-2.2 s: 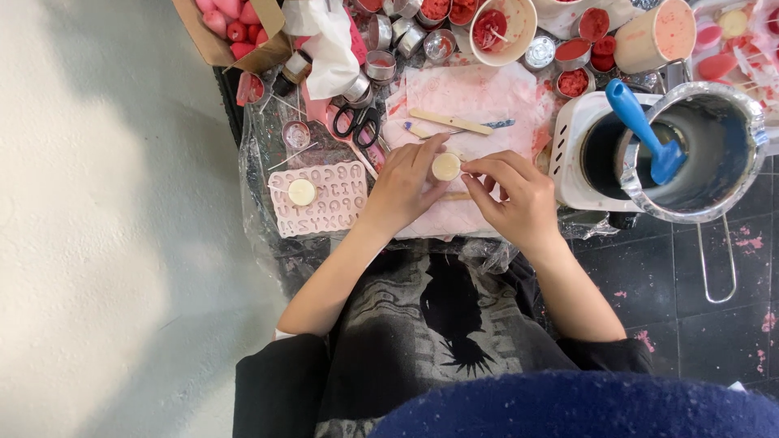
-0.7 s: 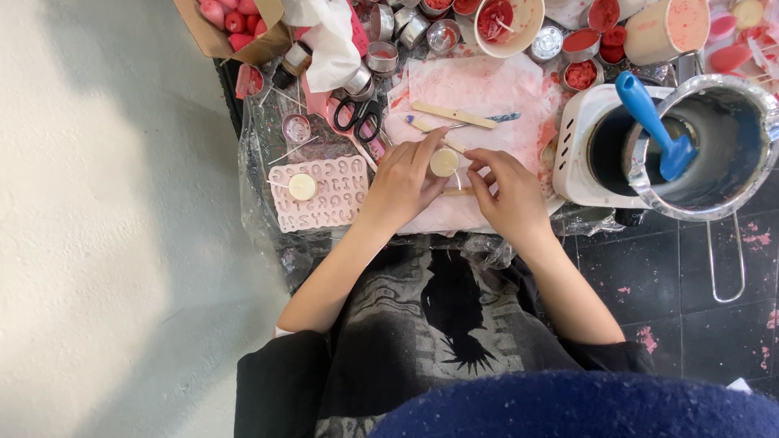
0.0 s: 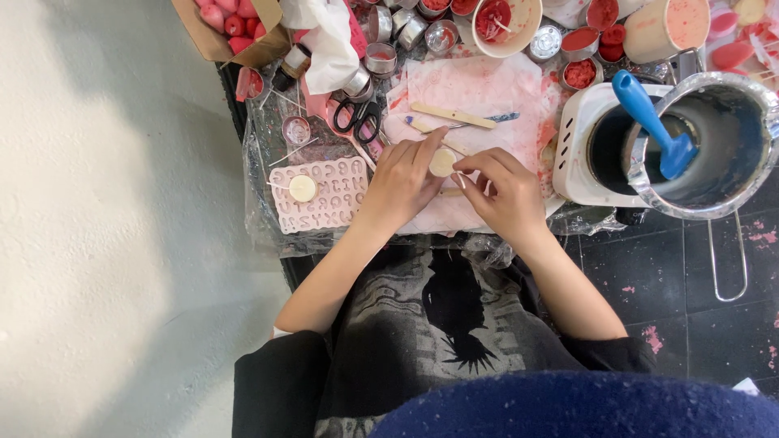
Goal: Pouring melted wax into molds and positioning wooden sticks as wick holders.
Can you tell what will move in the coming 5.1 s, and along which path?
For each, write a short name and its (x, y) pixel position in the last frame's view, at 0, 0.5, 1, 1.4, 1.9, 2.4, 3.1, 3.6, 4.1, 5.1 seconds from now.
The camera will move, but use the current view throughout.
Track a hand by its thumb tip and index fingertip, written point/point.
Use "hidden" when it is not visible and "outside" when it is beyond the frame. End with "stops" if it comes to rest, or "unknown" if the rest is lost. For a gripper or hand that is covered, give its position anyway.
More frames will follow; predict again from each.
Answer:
steel melting pot with wire handle: (706, 146) (706, 146) (706, 146) (706, 146) (706, 146) (706, 146) (706, 146) (706, 146) (693, 157) (566, 104)
blue silicone spatula: (654, 124) (654, 124) (654, 124) (654, 124) (654, 124) (740, 122) (736, 173) (747, 180) (747, 180) (631, 157)
left hand: (437, 181)/(442, 126) (434, 181)/(442, 125) (452, 188)/(451, 147) (455, 165)/(453, 145) (469, 164)/(467, 146) (465, 164)/(463, 144) (465, 160)/(462, 142) (469, 160)/(465, 143) (470, 165)/(471, 144) (569, 195)/(606, 148)
right hand: (458, 176)/(458, 164) (457, 172)/(459, 159) (461, 172)/(462, 159) (621, 218)/(622, 219) (640, 159)/(684, 81) (750, 113)/outside outside (766, 186)/(704, 176) (731, 162)/(666, 222) (586, 168)/(586, 157)

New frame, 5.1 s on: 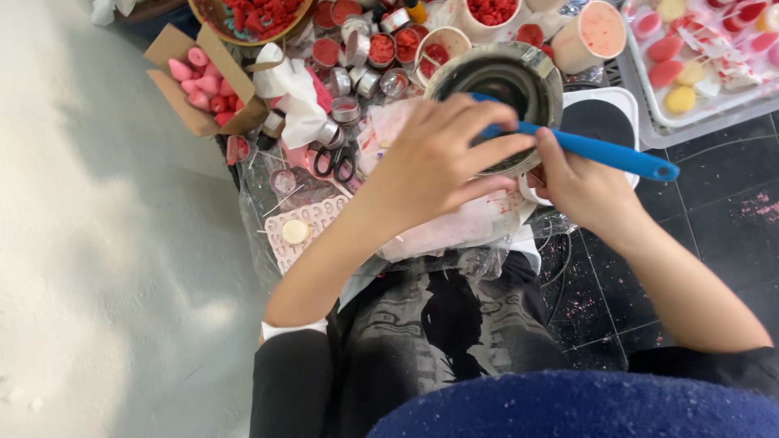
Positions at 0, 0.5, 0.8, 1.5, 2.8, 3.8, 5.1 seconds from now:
small round candle mold with cream wax and wick: (414, 183) (415, 185) (415, 185) (410, 185) (409, 170) stops
steel melting pot with wire handle: (493, 107) (475, 128) (474, 132) (457, 137) (444, 127) (437, 126) (461, 116)
blue silicone spatula: (572, 142) (533, 163) (533, 165) (513, 173) (495, 171) (492, 182) (513, 145)
left hand: (507, 183)/(523, 136) (379, 167)/(397, 139) (404, 209)/(410, 160) (421, 202)/(409, 172) (426, 178)/(400, 165) stops
right hand: (537, 160)/(538, 150) (516, 165)/(518, 180) (514, 180)/(520, 161) (497, 166)/(507, 187) (485, 163)/(504, 186) (481, 163)/(499, 183) (503, 148)/(514, 166)

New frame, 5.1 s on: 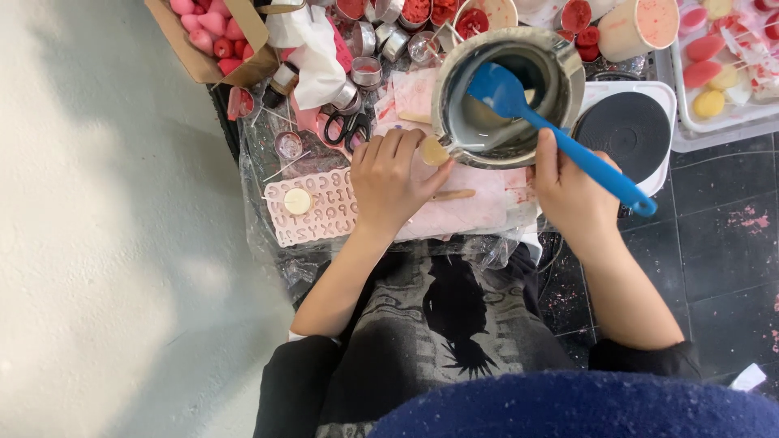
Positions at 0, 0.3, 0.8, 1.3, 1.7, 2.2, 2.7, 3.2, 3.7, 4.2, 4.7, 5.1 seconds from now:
small round candle mold with cream wax and wick: (433, 151) (443, 154) (459, 151) (463, 149) (458, 149) (449, 148) (440, 148) (436, 151) stops
steel melting pot with wire handle: (508, 99) (539, 94) (649, 133) (662, 142) (664, 140) (670, 134) stops
blue silicone spatula: (560, 139) (600, 130) (703, 163) (702, 154) stops
left hand: (449, 158)/(419, 138) (454, 164)/(429, 141) (470, 167)/(449, 137) (472, 161)/(456, 133) (468, 163)/(451, 133) (460, 164)/(441, 133) (452, 161)/(431, 132) (445, 162)/(427, 133) (446, 163)/(430, 133) (445, 161)/(428, 131) (450, 165)/(433, 134) (451, 171)/(432, 137)
right hand: (538, 139)/(544, 159) (585, 126)/(570, 170) (697, 155)/(670, 210) (697, 174)/(673, 207) (690, 190)/(680, 217) (707, 200)/(717, 201) (484, 191)/(501, 153) (469, 161)/(465, 149) (462, 162)/(460, 149) (460, 161)/(458, 148) (458, 161)/(457, 148) (454, 165)/(452, 151)

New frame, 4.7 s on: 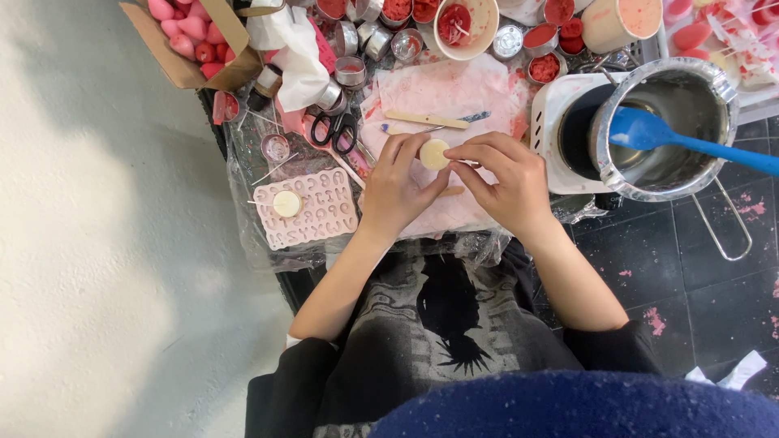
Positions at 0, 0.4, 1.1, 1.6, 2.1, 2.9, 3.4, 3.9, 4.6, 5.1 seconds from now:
small round candle mold with cream wax and wick: (435, 155) (433, 157) (420, 169) (418, 173) (421, 169) stops
thin metal sculpting tool: (453, 123) (453, 123) (453, 123) (453, 123) (444, 122) (459, 110) (475, 179) (456, 188) stops
wooden stick with purple-stained tip: (391, 130) (391, 130) (391, 130) (391, 130) (414, 117) (439, 118) stops
left hand: (446, 167)/(427, 136) (447, 173)/(426, 140) (435, 183)/(413, 153) (429, 171)/(427, 165) (426, 169)/(422, 165) stops
right hand: (453, 163)/(451, 151) (449, 167)/(447, 153) (434, 174)/(430, 149) (460, 150)/(443, 123) (447, 125)/(449, 120) (456, 131)/(460, 101) (475, 183)/(476, 174) (455, 193)/(458, 182) stops

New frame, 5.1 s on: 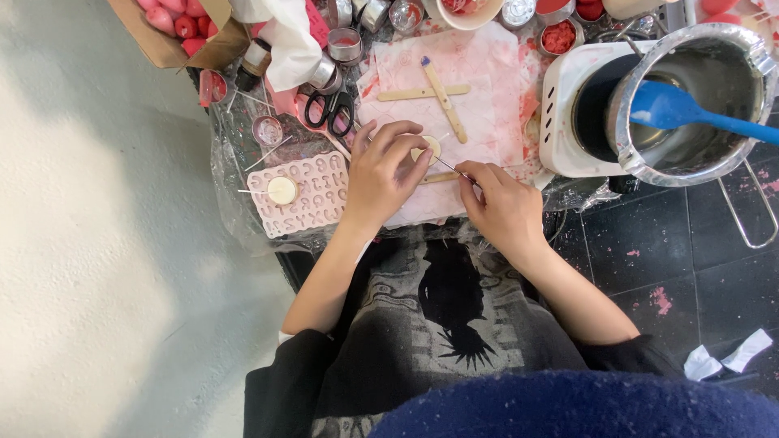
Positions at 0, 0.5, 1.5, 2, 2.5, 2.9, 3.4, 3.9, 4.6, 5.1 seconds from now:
small round candle mold with cream wax and wick: (426, 150) (425, 152) (425, 153) (427, 152) (427, 152) (426, 154) (425, 154) (422, 157) (369, 160) (320, 211)
thin metal sculpting tool: (463, 175) (463, 175) (460, 177) (463, 177) (471, 168) (468, 159) (469, 153) (466, 137) (410, 130) (350, 196)
left hand: (428, 153)/(421, 148) (427, 158)/(421, 152) (428, 158)/(422, 152) (428, 158)/(422, 152) (428, 159)/(422, 153) (427, 160)/(420, 154) (438, 177)/(414, 129) (429, 172)/(420, 134) (383, 174)/(356, 137) (341, 221)/(307, 193)
right hand: (461, 180)/(460, 168) (463, 177)/(460, 168) (457, 181)/(457, 170) (460, 181)/(460, 170) (470, 170)/(470, 159) (474, 160)/(472, 152) (470, 157)/(474, 145) (473, 141)/(478, 130) (431, 133)/(433, 122) (332, 209)/(316, 200)

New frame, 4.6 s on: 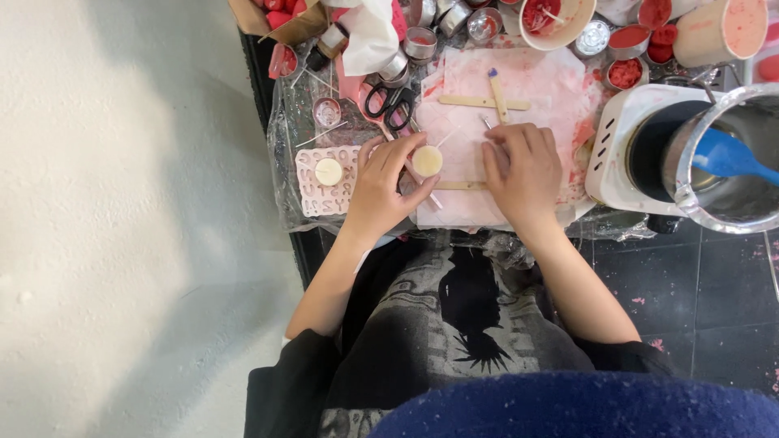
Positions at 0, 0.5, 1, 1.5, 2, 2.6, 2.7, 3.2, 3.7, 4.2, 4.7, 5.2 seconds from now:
small round candle mold with cream wax and wick: (427, 161) (368, 201) (357, 205) (359, 207) (355, 200) (360, 197) (361, 197) (362, 201) (361, 202) stops
thin metal sculpting tool: (494, 136) (448, 185) stops
tan wooden stick with hole: (464, 185) (464, 185) (464, 185) (464, 185) (464, 185) (474, 183) (462, 188) (419, 178) (371, 178) (373, 188) (370, 191) (369, 195)
left hand: (436, 176)/(421, 136) (383, 215)/(359, 182) (377, 213)/(347, 186) (368, 214)/(350, 199) (363, 203)/(354, 199) (361, 198)/(353, 196) (363, 199)/(352, 197) (362, 203)/(352, 199) stops
right hand: (488, 146)/(493, 136) (381, 201)/(368, 190) (370, 211)/(352, 201) (378, 215)/(356, 200) (457, 190)/(445, 171) (476, 191)/(473, 179) (461, 193)/(462, 185) (426, 181)/(412, 179) (381, 187)/(379, 175) (380, 197)/(379, 178) (377, 201)/(385, 184) (378, 204)/(384, 187)

